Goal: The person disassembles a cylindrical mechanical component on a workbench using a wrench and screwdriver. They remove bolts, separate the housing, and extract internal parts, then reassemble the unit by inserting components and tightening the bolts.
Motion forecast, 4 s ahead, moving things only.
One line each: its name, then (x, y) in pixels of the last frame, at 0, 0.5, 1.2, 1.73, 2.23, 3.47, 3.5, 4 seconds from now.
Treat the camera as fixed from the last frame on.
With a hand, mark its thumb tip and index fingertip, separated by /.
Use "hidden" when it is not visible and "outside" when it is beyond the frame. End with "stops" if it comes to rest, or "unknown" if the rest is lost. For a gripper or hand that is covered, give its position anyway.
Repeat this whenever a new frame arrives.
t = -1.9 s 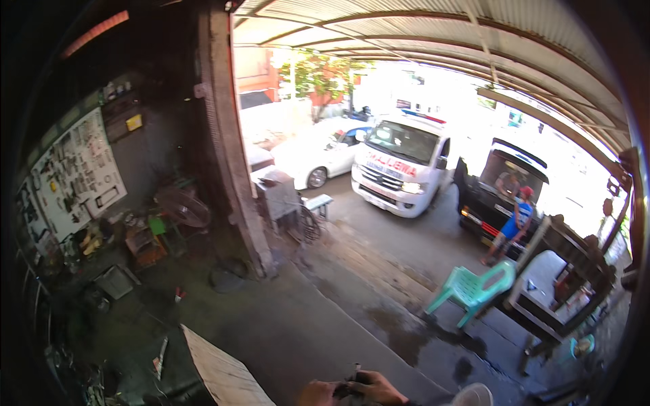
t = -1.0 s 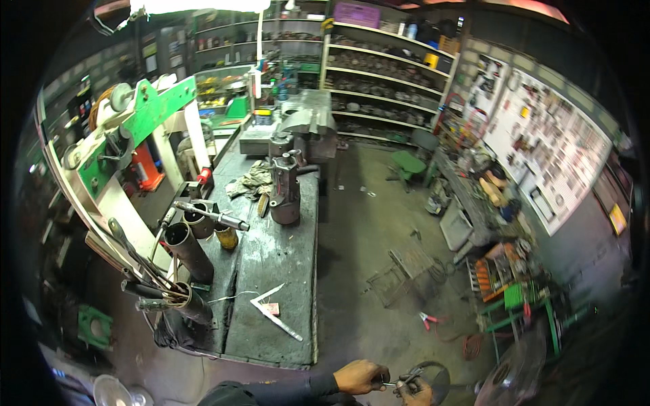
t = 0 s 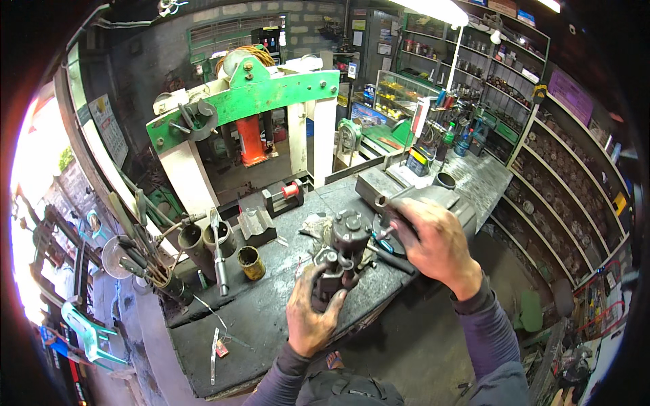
Y-shaped socket wrench: (392, 217) (336, 197) (335, 196) (346, 202) (345, 210) (336, 202) (336, 201) (342, 206)
black cylindrical starter motor: (341, 259) (344, 254) (339, 266) (347, 279) (330, 285) (323, 277) (321, 276) (328, 279)
left hand: (341, 293)/(324, 267) (375, 249)/(327, 223) (361, 258)/(322, 233) (356, 268)/(333, 243) (352, 274)/(337, 257) (358, 231)/(339, 225) (360, 229)/(341, 223) (365, 235)/(342, 228)
right hand: (394, 226)/(393, 206) (346, 203)/(345, 197) (333, 213)/(317, 193) (338, 231)/(336, 214) (339, 240)/(334, 224) (332, 243)/(327, 222) (331, 243)/(327, 222) (353, 245)/(345, 234)

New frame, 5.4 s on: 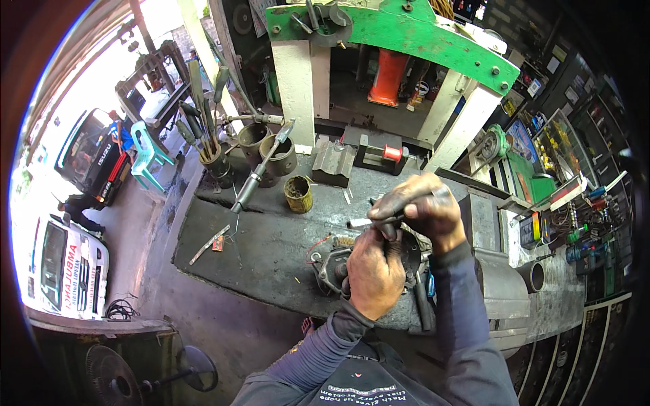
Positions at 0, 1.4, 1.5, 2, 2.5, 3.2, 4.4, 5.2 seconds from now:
Y-shaped socket wrench: (398, 214) (396, 201) (397, 205) (376, 208) (381, 206) hidden (378, 206) (416, 184)
left hand: (398, 231)/(391, 228) (396, 229)/(390, 214) (392, 229)/(388, 215) (378, 227)/(376, 221) (374, 236)/(379, 215) (349, 198)/(342, 189) (363, 219)/(372, 199) (391, 221)/(398, 195)
right hand: (420, 217)/(375, 213) (410, 204)/(388, 197) (394, 185)/(369, 204) (375, 200)/(363, 198) (372, 226)/(368, 196) (334, 187)/(341, 173) (366, 217)/(370, 198) (401, 199)/(393, 180)

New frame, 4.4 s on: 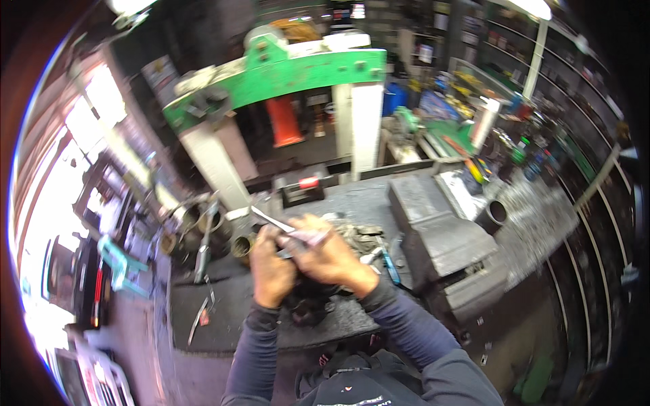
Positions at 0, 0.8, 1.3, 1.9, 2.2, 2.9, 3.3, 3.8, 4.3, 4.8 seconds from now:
Y-shaped socket wrench: (291, 231) (314, 200) (320, 211) (308, 224) (305, 212) (378, 261) (364, 282) (362, 284) (349, 281) (351, 280)
left hand: (287, 246)/(287, 228) (312, 238)/(306, 215) (312, 248)/(310, 219) (298, 245)/(295, 226) (309, 254)/(310, 244) (306, 232)/(300, 212) (316, 248)/(301, 231) (312, 249)/(314, 238) (307, 246)/(308, 232) (315, 245)/(306, 238)
right hand: (282, 244)/(282, 228) (307, 217)/(299, 206) (307, 222)/(297, 206) (286, 232)/(283, 217) (284, 224)/(268, 216) (373, 258)/(358, 254) (332, 277)/(337, 260) (334, 274)/(332, 261) (335, 273)/(339, 252) (336, 275)/(338, 259)

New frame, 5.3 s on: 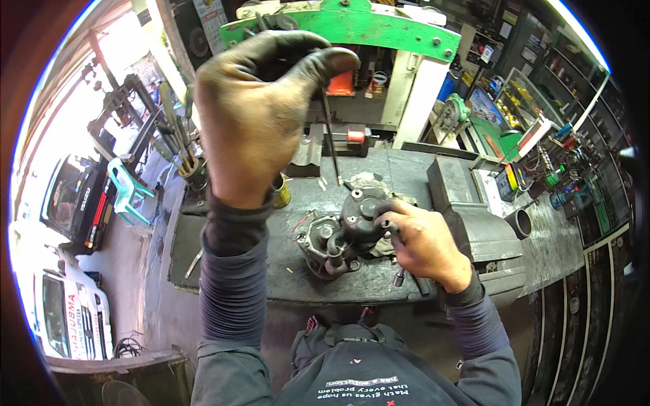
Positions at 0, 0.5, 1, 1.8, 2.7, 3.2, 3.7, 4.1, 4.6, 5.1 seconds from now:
Y-shaped socket wrench: (395, 248) (400, 247) (415, 247) (410, 254) (395, 226) (398, 232) (400, 224) (481, 160) (442, 195) (393, 246)
long thin through bolt: (330, 137) (277, 263) (271, 270) (270, 260) stops
long thin through bolt: hidden hidden hidden hidden hidden (377, 220) (381, 222) (417, 183) (270, 218) (278, 255)
left hand: (345, 63)/(333, 49) (285, 238)/(274, 235) (264, 235)/(256, 232) (273, 274)/(264, 274) (348, 223)/(349, 205) (344, 225)/(350, 196) (351, 225)/(356, 198) (394, 228)/(395, 195) (276, 237)/(270, 236) (280, 264)/(270, 255)
right hand: (393, 236)/(380, 220) (399, 232)/(390, 220) (397, 228)/(396, 213) (389, 235)/(385, 218) (395, 230)/(390, 217) (397, 233)/(380, 224) (393, 227)/(396, 213) (436, 153)/(428, 131) (423, 189)/(420, 185) (388, 262)/(385, 245)

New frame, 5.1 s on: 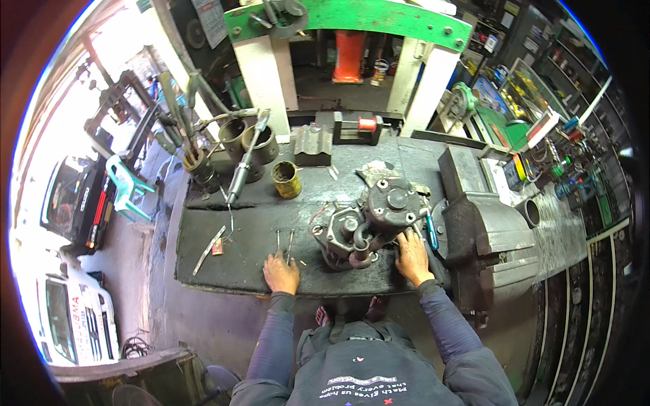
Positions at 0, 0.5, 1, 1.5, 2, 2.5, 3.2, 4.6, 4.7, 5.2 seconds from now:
left hand: (291, 257)/(281, 248) (377, 268)/(349, 259) (340, 266)/(329, 260) (330, 271)/(317, 256) (423, 346)/(434, 333) (477, 379)/(483, 375) (506, 375)/(506, 367) outside outside outside
right hand: (401, 251)/(398, 234) (392, 252)/(415, 207) (384, 267)/(388, 244) (392, 300)/(396, 291) (361, 398)/(356, 400) (334, 401)/(331, 402) outside outside stops

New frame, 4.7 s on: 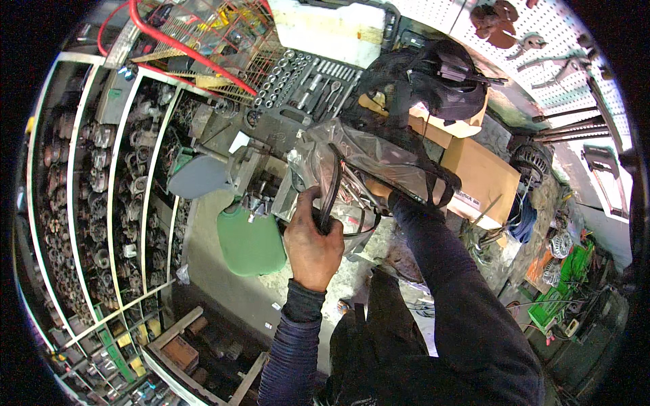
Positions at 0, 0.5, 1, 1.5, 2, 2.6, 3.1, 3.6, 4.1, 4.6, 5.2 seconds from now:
left hand: (329, 218)/(313, 188) (311, 225)/(296, 196) (307, 232)/(292, 201) (305, 225)/(291, 196) (316, 214)/(299, 184) (321, 226)/(305, 196) (323, 238)/(298, 210) (398, 358)/(403, 338) outside outside outside
right hand: (369, 175)/(369, 172) (376, 171)/(373, 164) (350, 193)/(342, 181) (341, 155)/(340, 143) (325, 161)/(322, 152) (342, 147)/(343, 141) (389, 241)/(393, 230) outside outside outside outside

